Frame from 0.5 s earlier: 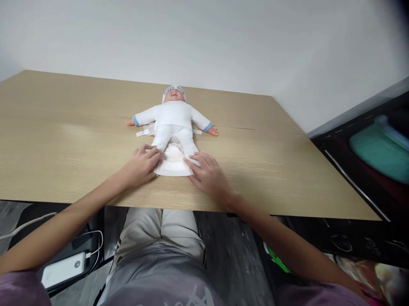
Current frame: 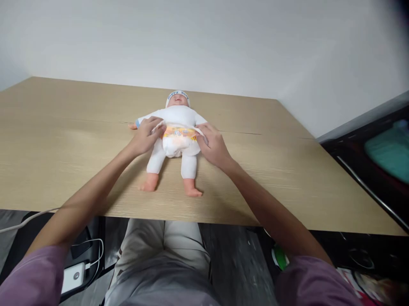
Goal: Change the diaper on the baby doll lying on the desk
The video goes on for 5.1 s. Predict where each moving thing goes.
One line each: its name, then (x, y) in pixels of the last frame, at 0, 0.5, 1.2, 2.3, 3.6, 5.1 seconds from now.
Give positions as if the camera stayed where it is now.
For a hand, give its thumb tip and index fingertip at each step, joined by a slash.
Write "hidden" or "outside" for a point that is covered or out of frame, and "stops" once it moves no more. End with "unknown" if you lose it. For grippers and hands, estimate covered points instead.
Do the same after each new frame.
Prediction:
left hand: (167, 126)/(164, 132) (169, 115)/(168, 125) (169, 119)/(162, 129) (196, 141)/(194, 128) (194, 139)/(193, 127) (150, 143)/(144, 146)
right hand: (197, 135)/(190, 134) (187, 118)/(187, 127) (195, 127)/(196, 128) (203, 135)/(209, 144) (187, 120)/(194, 130) (156, 133)/(155, 130)

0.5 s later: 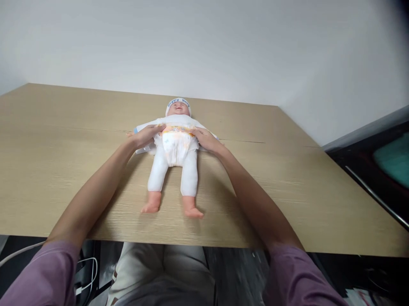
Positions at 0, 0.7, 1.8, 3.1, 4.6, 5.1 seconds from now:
white disposable diaper: (176, 145) (177, 148) (176, 154) stops
left hand: (169, 124)/(168, 134) (169, 128)/(162, 138) (198, 151)/(195, 137) (195, 150)/(194, 137) (149, 152)/(142, 156) (147, 149)/(139, 154)
right hand: (188, 128)/(187, 136) (196, 136)/(197, 138) (205, 146)/(212, 154) (188, 129)/(196, 140) (156, 144)/(154, 140) (160, 138)/(152, 137)

